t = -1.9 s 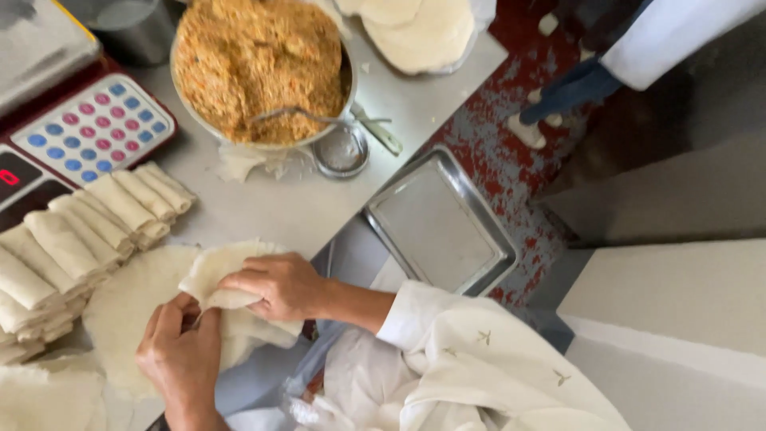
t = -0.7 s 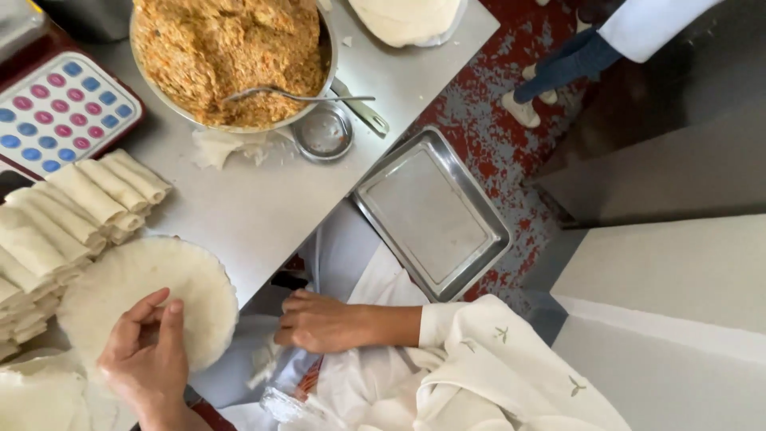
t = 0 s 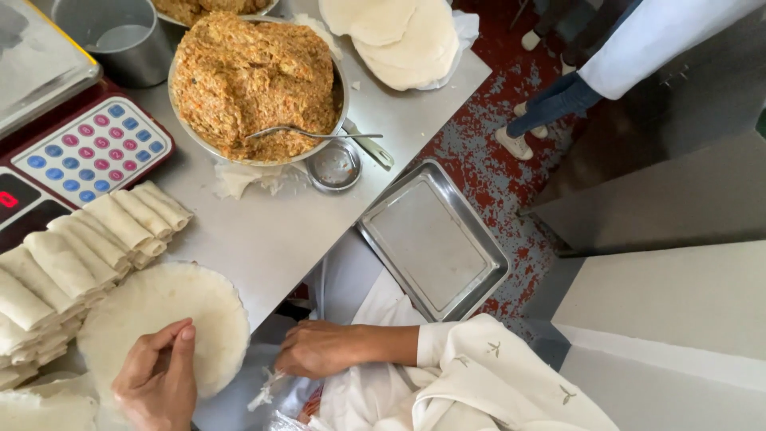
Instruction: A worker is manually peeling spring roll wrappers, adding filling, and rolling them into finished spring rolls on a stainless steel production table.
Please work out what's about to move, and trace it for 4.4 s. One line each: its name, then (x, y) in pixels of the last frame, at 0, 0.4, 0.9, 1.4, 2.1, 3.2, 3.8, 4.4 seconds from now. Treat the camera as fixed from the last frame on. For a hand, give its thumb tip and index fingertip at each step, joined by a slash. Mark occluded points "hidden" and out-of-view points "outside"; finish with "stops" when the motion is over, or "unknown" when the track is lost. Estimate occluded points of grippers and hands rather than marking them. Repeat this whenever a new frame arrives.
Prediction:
thin stack of round wrappers: (165, 335) (165, 335) (165, 335) (165, 335) (165, 335) (217, 330) (231, 356) (234, 351)
left hand: (187, 328)/(184, 326) (188, 324)/(183, 323) (190, 322)/(185, 320) (186, 321)/(186, 315) (187, 322)/(182, 319) (244, 366)/(212, 312) (202, 350)/(192, 355) (193, 347)/(186, 351)
right hand: (281, 375)/(284, 373) (283, 374)/(286, 371) (285, 376)/(288, 374) (290, 369)/(288, 371) (289, 375)/(284, 376) (254, 362)/(228, 355) (244, 345)/(231, 329) (252, 345)/(220, 339)

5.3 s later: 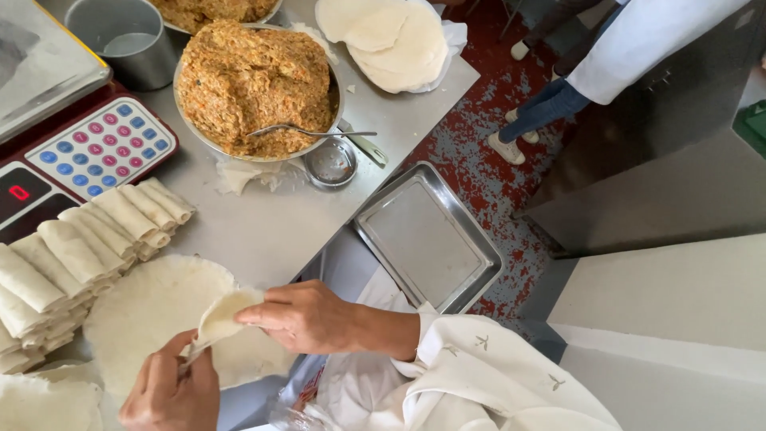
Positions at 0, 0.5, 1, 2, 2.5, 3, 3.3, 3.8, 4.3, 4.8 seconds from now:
thin stack of round wrappers: (242, 338) (264, 341) (383, 207) (226, 275) (224, 271) (192, 326) (203, 319) (198, 327) (201, 341) (212, 335)
thin round wrapper: hidden (194, 380) outside outside stops
left hand: (180, 329)/(193, 347) (142, 367)/(137, 373) outside (355, 415)/(352, 427) outside/(369, 404) (87, 374)/(170, 307) (164, 383)/(150, 367) (158, 390)/(147, 377) (188, 377)/(179, 367) (204, 369)/(191, 361)
right hand: (258, 315)/(240, 320) (276, 289)/(266, 291) (379, 182)/(376, 176) (207, 353)/(201, 320) (215, 314)/(208, 315) (211, 366)/(216, 360) (229, 375)/(226, 357) (176, 382)/(164, 381) (182, 383)/(185, 368) (200, 345)/(202, 342)

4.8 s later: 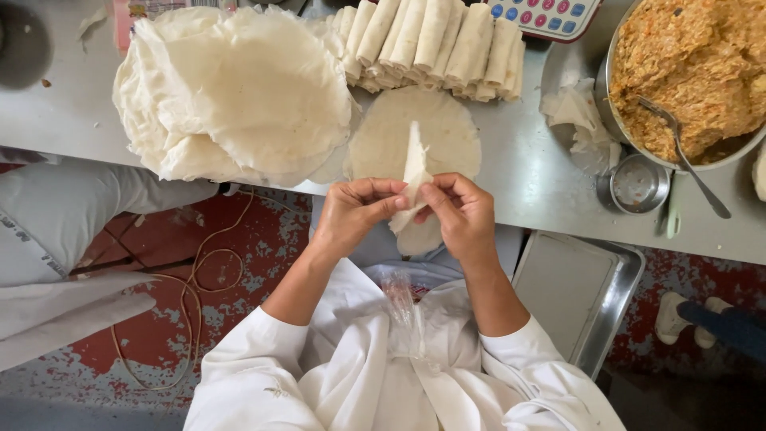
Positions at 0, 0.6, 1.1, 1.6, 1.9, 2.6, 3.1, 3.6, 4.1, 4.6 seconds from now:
thin stack of round wrappers: (419, 182) (428, 190) (436, 193) (480, 214) (599, 209) (416, 151) hidden hidden hidden hidden
stack of round wrappers: (413, 144) (413, 144) (413, 144) (413, 144) (413, 144) (413, 144) (413, 182) (429, 184) (428, 181) (428, 177)
thin round wrapper: hidden hidden (389, 193) (403, 200) (319, 169) (258, 96) stops
left hand: (408, 200)/(403, 184) (409, 183)/(409, 172) (382, 158)/(382, 171) (368, 146)/(379, 163) (284, 138)/(296, 130) (168, 98)/(127, 70) (356, 207)/(363, 199) (360, 200)/(364, 197) (405, 229)/(400, 215) (365, 205)/(359, 192)
right hand: (426, 184)/(425, 183) (432, 185)/(443, 170) (486, 178)/(470, 183) (536, 186)/(522, 184) (666, 204)/(631, 166) (398, 216)/(396, 194) (404, 242)/(403, 233) (435, 197)/(439, 201) (408, 205)/(407, 201) (423, 200)/(415, 201)

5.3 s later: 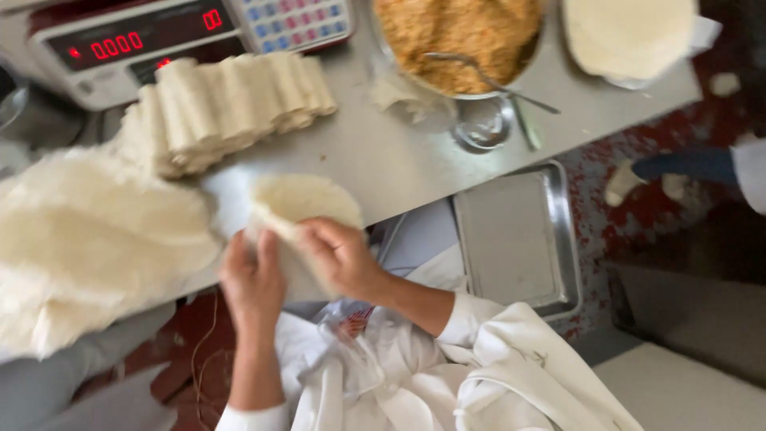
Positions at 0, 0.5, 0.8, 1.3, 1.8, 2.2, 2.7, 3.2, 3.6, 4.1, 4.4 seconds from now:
stack of round wrappers: (311, 221) (389, 206) (488, 203) (329, 193) (326, 200) (328, 198) (335, 197) (341, 200) (487, 186) (391, 149) (391, 149)
thin round wrapper: (281, 245) (286, 244) (135, 261) (88, 243) stops
thin round wrapper: hidden hidden hidden hidden hidden hidden hidden hidden (307, 212) (285, 206) (277, 208)
left hand: (268, 235)/(261, 233) (220, 229)/(231, 238) (64, 263)/(44, 262) (312, 250)/(288, 221) (300, 252)/(275, 233) (293, 244)/(289, 232) (294, 230)/(282, 216) (299, 218)/(291, 219) (250, 213)/(248, 223) (258, 259)/(252, 249) (256, 242)/(261, 238)
right hand: (308, 230)/(299, 228) (444, 170)/(432, 175) (524, 115)/(506, 110) (318, 227)/(315, 207) (300, 249)/(289, 237) (298, 259)/(294, 229) (325, 216)/(316, 213) (330, 216)/(326, 217) (513, 179)/(518, 166) (302, 244)/(291, 218) (285, 236)/(281, 226)

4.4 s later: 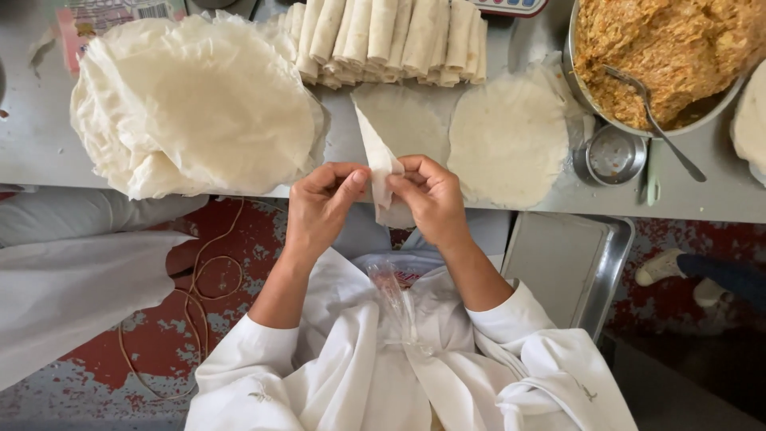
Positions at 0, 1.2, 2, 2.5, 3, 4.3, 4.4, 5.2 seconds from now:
stack of round wrappers: (509, 141) (509, 141) (509, 141) (509, 141) (510, 143) (432, 163) (435, 161) (430, 171)
thin round wrapper: (395, 150) (428, 160) (417, 158) (319, 168) (185, 94) stops
thin round wrapper: hidden hidden (440, 167) (602, 228) (304, 107) (263, 108) stops
left hand: (365, 173)/(367, 171) (385, 168)/(382, 160) (362, 126)/(378, 121) (265, 120)/(295, 112) (241, 95)/(186, 37) (385, 195)/(383, 186) (380, 188)/(378, 177) (403, 172)/(403, 159)
right hand: (387, 179)/(387, 167) (406, 166)/(411, 152) (483, 155)/(467, 155) (664, 186)/(632, 172) (451, 185)/(468, 175) (421, 183)/(419, 178) (427, 180)/(425, 174) (437, 176)/(425, 175)

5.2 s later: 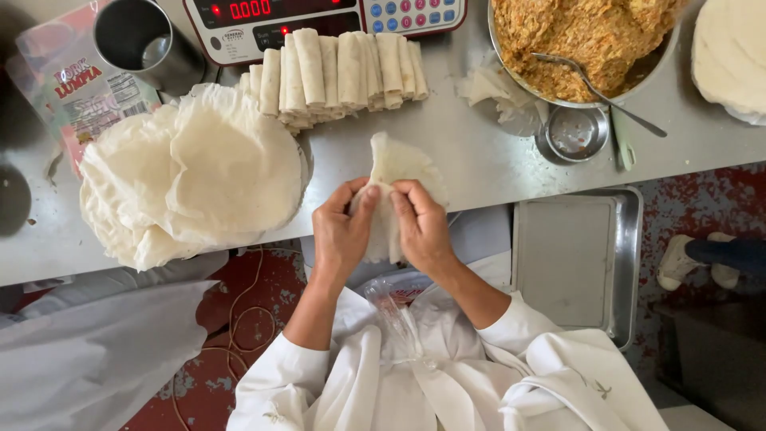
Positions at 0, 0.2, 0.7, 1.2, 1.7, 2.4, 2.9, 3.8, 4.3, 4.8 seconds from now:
stack of round wrappers: (405, 186) (416, 190) (609, 180) (421, 172) (421, 169) (416, 173) (413, 182) (362, 202) (582, 209) (297, 270)
thin round wrapper: (373, 215) (346, 193) (220, 173) (217, 177) (217, 177) (217, 177) (217, 177) (217, 177) hidden hidden
thin round wrapper: hidden hidden hidden hidden hidden hidden (378, 211) (348, 184) (190, 184) (194, 179)
left hand: (369, 193)/(368, 181) (317, 180)/(323, 187) (154, 167)/(108, 143) (362, 215)/(361, 199) (384, 224)/(376, 201) (368, 220)/(360, 208) (367, 201)/(362, 195) (333, 179)/(332, 186) (129, 181)/(94, 178) (304, 273)/(294, 246)
right hand: (401, 190)/(390, 192) (460, 174)/(451, 174) (598, 162)/(600, 152) (391, 201)/(385, 183) (383, 208)/(385, 198) (377, 211)/(371, 204) (391, 197)/(392, 181) (406, 184)/(401, 173) (627, 177)/(619, 162) (395, 190)/(406, 154)

